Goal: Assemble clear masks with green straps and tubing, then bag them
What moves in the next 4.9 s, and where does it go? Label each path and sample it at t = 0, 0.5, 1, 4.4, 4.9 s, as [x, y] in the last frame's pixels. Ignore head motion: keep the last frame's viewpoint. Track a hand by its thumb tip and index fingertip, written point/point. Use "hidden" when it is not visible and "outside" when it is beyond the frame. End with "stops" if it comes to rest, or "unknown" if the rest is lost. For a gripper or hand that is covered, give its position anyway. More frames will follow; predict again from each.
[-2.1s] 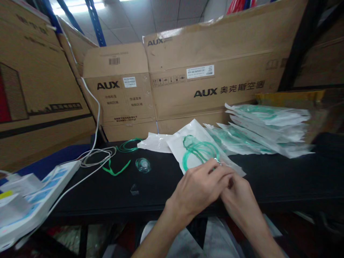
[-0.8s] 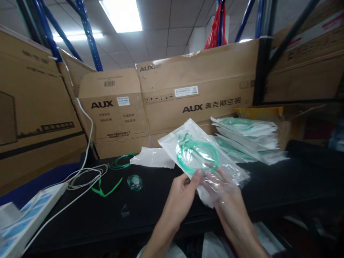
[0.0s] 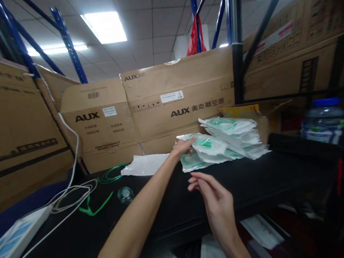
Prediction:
left hand: [195, 137]/[193, 140] [195, 146]/[190, 146] [214, 188]/[216, 193] [166, 201]/[151, 181] unknown
right hand: [199, 178]/[192, 176] [192, 184]/[182, 183] [188, 197]/[192, 208] [140, 165]/[149, 169] [122, 204]/[124, 192]

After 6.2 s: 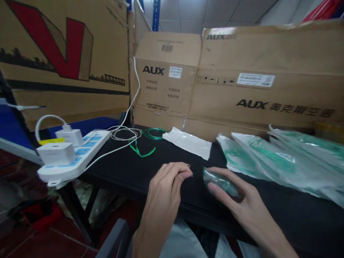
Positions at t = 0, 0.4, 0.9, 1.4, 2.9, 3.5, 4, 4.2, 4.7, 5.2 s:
clear green-tinted mask: [219, 183] [220, 187] [217, 189] [217, 190] [219, 193] [218, 194] [221, 196] [221, 197] [217, 190] [219, 181]
small metal nose clip: [189, 166] [206, 175] [203, 179] [204, 182] [210, 192] [209, 192] [209, 195] [208, 195] [206, 182] [211, 177]
left hand: [183, 173]/[191, 177] [200, 178]/[207, 183] [205, 184]/[209, 177] [206, 185]/[211, 179] [208, 186]/[212, 182] [206, 187]/[211, 183] [206, 190]/[212, 185] [205, 189]/[211, 185] [202, 183]/[198, 177] [212, 179]/[215, 186]
right hand: [208, 184]/[206, 174] [213, 188]/[213, 180] [217, 185]/[211, 181] [218, 187]/[211, 181] [219, 188]/[212, 182] [219, 190]/[212, 184] [220, 199]/[215, 188] [219, 201]/[215, 189] [217, 200]/[220, 184] [223, 190]/[222, 169]

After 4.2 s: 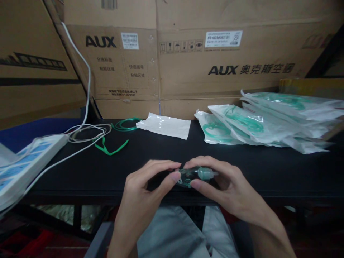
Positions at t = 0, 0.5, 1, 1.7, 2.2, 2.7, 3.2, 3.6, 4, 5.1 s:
clear green-tinted mask: [193, 176] [189, 170] [191, 161] [198, 166] [198, 169] [195, 166] [198, 169] [197, 168] [196, 168] [200, 175]
small metal nose clip: [180, 179] [177, 165] [181, 159] [187, 167] [190, 167] [187, 166] [191, 168] [192, 169] [194, 170] [198, 179]
left hand: [176, 174]/[181, 168] [173, 168]/[167, 163] [180, 162]/[186, 167] [185, 169]/[192, 173] [184, 168]/[189, 169] [182, 167]/[186, 170] [186, 171]/[189, 173] [188, 174]/[192, 173] [187, 174]/[192, 176] [190, 179]/[192, 183]
right hand: [189, 183]/[183, 172] [188, 182]/[187, 165] [192, 171]/[191, 148] [195, 174]/[200, 161] [198, 173]/[190, 163] [194, 167]/[191, 164] [198, 173]/[197, 171] [199, 175]/[197, 171] [199, 176]/[198, 172] [202, 186]/[202, 183]

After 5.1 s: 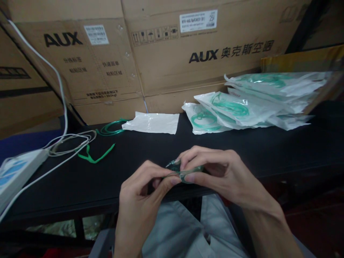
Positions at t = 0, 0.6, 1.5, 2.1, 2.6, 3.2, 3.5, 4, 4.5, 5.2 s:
clear green-tinted mask: [183, 171] [175, 160] [176, 195] [174, 193] [174, 187] [160, 183] [164, 176] [161, 174] [160, 173] [156, 177]
small metal nose clip: [181, 175] [169, 161] [177, 190] [176, 187] [176, 183] [164, 175] [169, 165] [163, 162] [161, 164] [156, 166]
left hand: [175, 176]/[176, 180] [169, 170]/[171, 174] [166, 177]/[166, 184] [164, 176]/[166, 184] [166, 175]/[167, 182] [156, 171]/[158, 172] [163, 169]/[164, 167] [157, 165]/[162, 163] [157, 168]/[162, 164] [152, 168]/[157, 166]
right hand: [184, 182]/[182, 180] [179, 161]/[178, 141] [179, 225]/[166, 187] [173, 217]/[165, 189] [172, 208]/[163, 177] [173, 190]/[155, 169] [178, 172]/[161, 165] [171, 170]/[154, 170] [174, 173]/[156, 162] [168, 182]/[150, 160]

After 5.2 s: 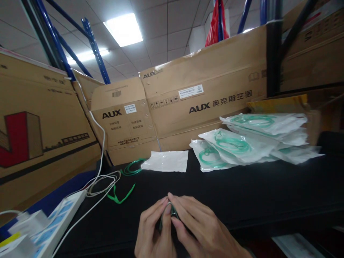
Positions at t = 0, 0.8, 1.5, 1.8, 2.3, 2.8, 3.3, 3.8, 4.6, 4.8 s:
clear green-tinted mask: [170, 214] [194, 205] [202, 199] [201, 194] [199, 194] [193, 189] [193, 194] [193, 197] [194, 205] [193, 207]
small metal nose clip: [170, 204] hidden hidden hidden hidden hidden hidden hidden [199, 212] [198, 215]
green elastic strap: [120, 199] [120, 199] [140, 193] [164, 191] [172, 186] [173, 194] [173, 195] [173, 193] [179, 191] [181, 193]
left hand: [167, 207]/[170, 205] [207, 205]/[204, 190] [140, 199]/[142, 202] [164, 205]/[163, 196] [177, 192]/[179, 194] [185, 187]/[187, 187] [184, 186]/[186, 188] [184, 188]/[187, 189] [189, 194]/[192, 193] [191, 196]/[193, 195]
right hand: [179, 219]/[165, 199] [198, 200]/[192, 193] [201, 186]/[199, 192] [202, 182]/[204, 184] [198, 185]/[196, 185] [195, 186]/[190, 181] [194, 188]/[188, 185] [194, 190]/[187, 188] [194, 191]/[191, 194] [193, 193]/[193, 199]

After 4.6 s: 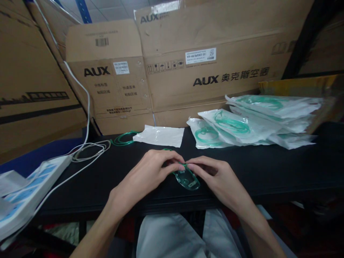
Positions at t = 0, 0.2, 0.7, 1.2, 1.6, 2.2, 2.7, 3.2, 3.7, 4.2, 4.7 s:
clear green-tinted mask: [187, 177] [186, 179] [187, 180] [182, 178] [175, 171] [165, 166] [172, 168] [186, 166] [193, 158] [197, 156] [195, 160]
small metal nose clip: [192, 183] [191, 186] [190, 188] [184, 186] hidden hidden hidden hidden hidden hidden hidden
green elastic strap: [175, 163] [176, 165] [175, 169] [176, 169] [174, 164] [173, 157] [174, 162] [169, 181] [176, 172] [180, 158] [180, 161]
left hand: [184, 167]/[187, 166] [185, 169]/[187, 168] [194, 176]/[190, 169] [186, 174]/[186, 167] [180, 169]/[179, 162] [170, 162]/[168, 157] [178, 168]/[178, 162] [185, 156]/[187, 152] [184, 164]/[179, 166] [181, 168]/[183, 170] [183, 163]/[183, 164]
right hand: [189, 165]/[185, 167] [188, 166]/[186, 172] [188, 170]/[187, 174] [189, 167]/[190, 172] [193, 162]/[194, 167] [206, 153]/[206, 156] [204, 152]/[206, 157] [183, 180]/[182, 159] [189, 165]/[188, 152] [196, 156]/[195, 146] [195, 158]/[193, 150]

